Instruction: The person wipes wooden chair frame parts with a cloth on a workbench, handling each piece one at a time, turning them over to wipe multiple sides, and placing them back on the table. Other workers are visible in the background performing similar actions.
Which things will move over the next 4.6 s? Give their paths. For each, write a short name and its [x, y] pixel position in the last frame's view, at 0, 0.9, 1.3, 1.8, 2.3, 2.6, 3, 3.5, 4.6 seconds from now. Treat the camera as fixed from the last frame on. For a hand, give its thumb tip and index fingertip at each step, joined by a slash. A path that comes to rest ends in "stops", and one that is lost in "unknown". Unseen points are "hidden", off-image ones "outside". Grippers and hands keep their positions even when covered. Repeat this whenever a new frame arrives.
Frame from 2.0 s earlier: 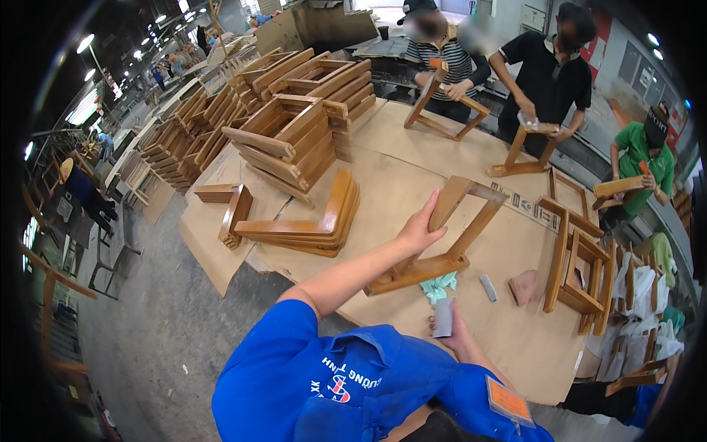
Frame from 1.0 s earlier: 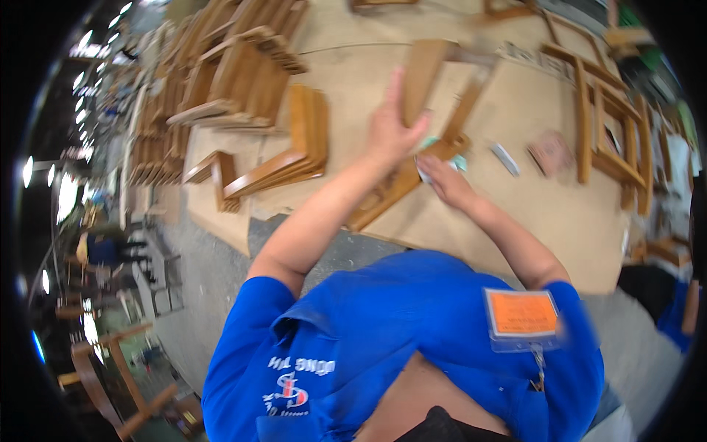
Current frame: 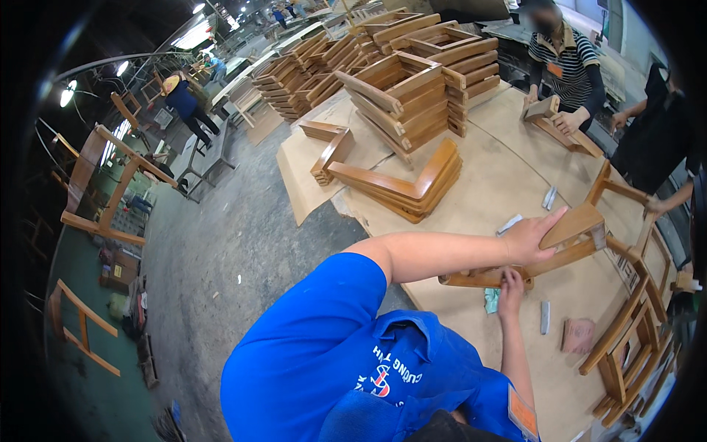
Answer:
wooden chair side frame: [536, 252] [539, 251] [534, 249] [534, 255] [499, 244] [472, 234] [480, 236] [485, 248] [505, 280]
folded gray sandpaper sheet: [509, 276] [504, 291] [501, 287] [513, 281] [515, 305] [487, 363] hidden hidden [512, 342]
left hand: [550, 253]/[562, 204] [552, 244]/[558, 197] [548, 235]/[555, 191] [538, 234]/[546, 193] [484, 214]/[485, 180] [435, 199]/[438, 179] [455, 202]/[465, 189] [504, 238]/[504, 226] [517, 276]/[521, 261]
right hand: [506, 282]/[506, 271] [498, 294]/[503, 276] [494, 295]/[502, 275] [510, 294]/[517, 278] [510, 316]/[517, 303] [475, 366]/[484, 356] [447, 373]/[456, 367] [441, 374]/[451, 370] [498, 339]/[507, 325]

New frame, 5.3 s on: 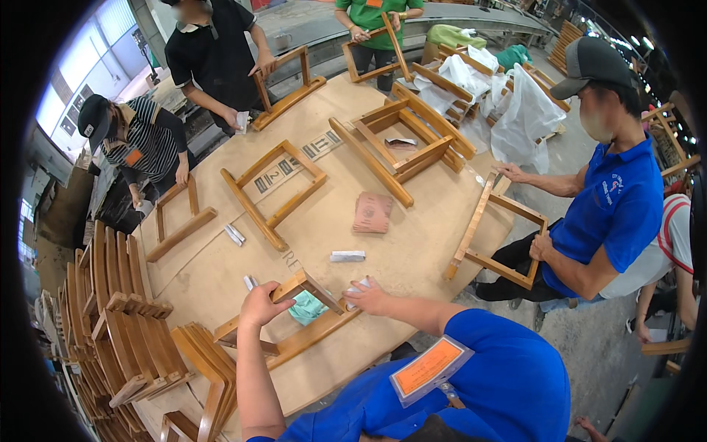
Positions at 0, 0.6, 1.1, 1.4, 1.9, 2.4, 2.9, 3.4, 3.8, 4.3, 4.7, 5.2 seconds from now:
wooden chair side frame: [293, 317] [293, 318] [292, 322] [290, 322] [292, 321] [302, 327] [322, 290] [303, 312] [300, 323] [305, 341] [313, 345] [278, 356]
folded gray sandpaper sheet: [358, 290] [359, 293] [383, 287] [379, 297] [375, 304] [410, 285] [397, 236] [338, 270] [317, 284] [323, 321] [342, 334] [293, 355]
left hand: [294, 303]/[280, 293] [294, 304]/[281, 291] [295, 306]/[283, 294] [296, 305]/[283, 292] [294, 305]/[281, 292] [304, 318]/[289, 305] [271, 342]/[260, 323] [278, 366]/[266, 351] [278, 371]/[266, 358] [304, 352]/[280, 322] [327, 337]/[316, 317] [274, 358]/[259, 345]
right hand: [360, 305]/[346, 299] [365, 303]/[351, 298] [386, 294]/[374, 285] [375, 308]/[363, 299] [372, 318]/[355, 310] [402, 293]/[394, 283] [404, 230]/[393, 215] [328, 290]/[318, 251] [310, 306]/[292, 272] [324, 333]/[302, 306] [341, 346]/[319, 317] [307, 363]/[272, 353]

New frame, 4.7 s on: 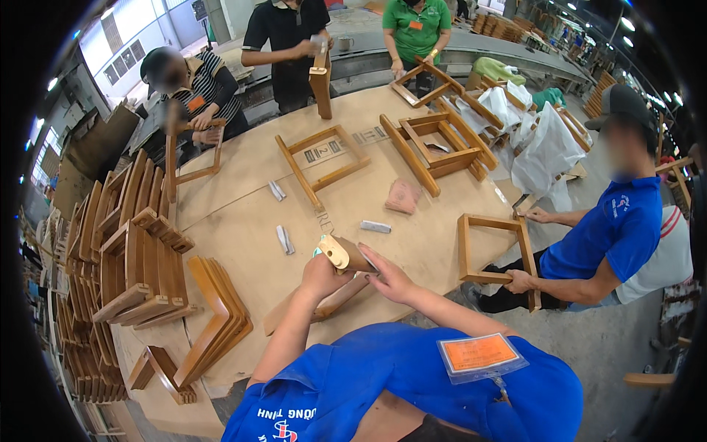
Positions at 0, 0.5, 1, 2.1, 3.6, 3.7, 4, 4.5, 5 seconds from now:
wooden chair side frame: [337, 278] [300, 284] [278, 305] [289, 306] [315, 279] [314, 276] [321, 253] [327, 283] [330, 291]
folded gray sandpaper sheet: [370, 263] [321, 275] [296, 283] [319, 276] [350, 265] [363, 265] [412, 281] [388, 285] [312, 230]
left hand: [351, 273]/[346, 253] [295, 286]/[287, 270] [277, 303]/[264, 290] [281, 312]/[270, 300] [305, 274]/[298, 258] [308, 271]/[301, 254] [299, 246]/[300, 222] [309, 263]/[301, 253] [315, 268]/[303, 253]
right hand: [365, 276]/[355, 242] [331, 288]/[304, 267] [303, 302]/[277, 284] [336, 283]/[317, 270] [361, 277]/[345, 259] [370, 271]/[355, 255] [418, 288]/[406, 275] [394, 297]/[383, 280] [317, 240]/[309, 225]

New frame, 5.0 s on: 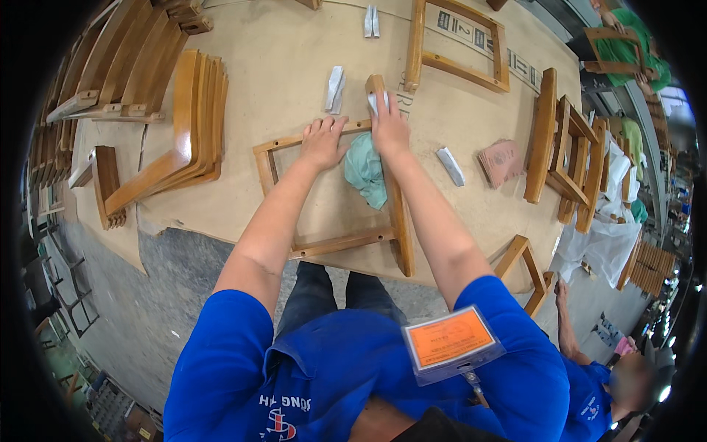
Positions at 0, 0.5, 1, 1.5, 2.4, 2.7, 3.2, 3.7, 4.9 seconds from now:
folded gray sandpaper sheet: [379, 103] [394, 152] [396, 164] [381, 118] [393, 192] [412, 249] [392, 179] [376, 119] [406, 255]
right hand: [375, 118]/[380, 94] [390, 166]/[394, 143] [389, 175]/[406, 150] [370, 136]/[372, 110] [390, 211]/[385, 188] [410, 265]/[401, 240] [392, 189]/[386, 166] [374, 132]/[374, 107] [398, 265]/[402, 245]

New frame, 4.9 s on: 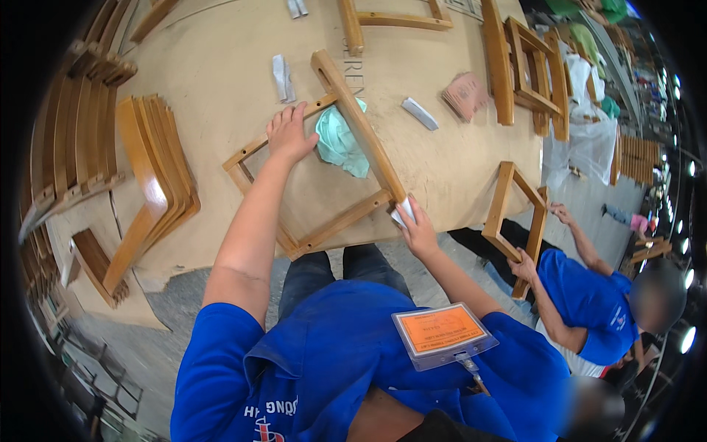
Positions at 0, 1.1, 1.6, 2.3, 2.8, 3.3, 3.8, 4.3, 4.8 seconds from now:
wooden chair side frame: [317, 166] [305, 161] [313, 159] [318, 161] [318, 162] [323, 155] [341, 198] [417, 210] [405, 194]
folded gray sandpaper sheet: [403, 212] [360, 149] [389, 200] [411, 204] [405, 215] [454, 260] [498, 207] [446, 262] [409, 235]
left hand: [313, 136]/[303, 104] [297, 133]/[287, 100] [302, 135]/[293, 103] [307, 131]/[296, 100] [303, 132]/[295, 98] [353, 203]/[352, 192] [369, 223]/[367, 190] [402, 235]/[409, 192] [375, 210]/[379, 167]
right hand: [399, 224]/[397, 204] [353, 162]/[363, 140] [383, 214]/[386, 192] [408, 219]/[415, 196] [402, 228]/[395, 211] [443, 269]/[455, 254] [487, 218]/[504, 197] [426, 278]/[451, 267] [390, 256]/[406, 248]

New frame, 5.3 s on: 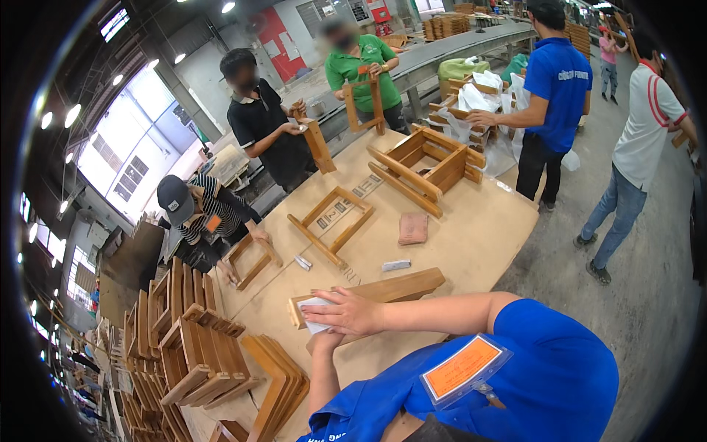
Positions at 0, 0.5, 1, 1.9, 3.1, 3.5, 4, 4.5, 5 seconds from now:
wooden chair side frame: [370, 301] [362, 300] [351, 311] [352, 309] [363, 313] stops
folded gray sandpaper sheet: [316, 314] [316, 310] [370, 294] [312, 283] [312, 278] [318, 273] [329, 291] [323, 289] [316, 288]
left hand: [348, 317]/[336, 300] [340, 319]/[326, 302] [335, 327]/[326, 311] [322, 304]/[302, 290] [302, 287]/[285, 280] [306, 288]/[288, 284] [300, 294]/[285, 287] [304, 294]/[292, 283] [295, 296]/[292, 282]
right hand: [334, 330]/[309, 314] [332, 326]/[309, 309] [375, 310]/[357, 290] [319, 304]/[305, 274] [322, 291]/[303, 269] [320, 289]/[303, 266] [329, 300]/[310, 279] [326, 298]/[310, 277] [327, 306]/[311, 278]

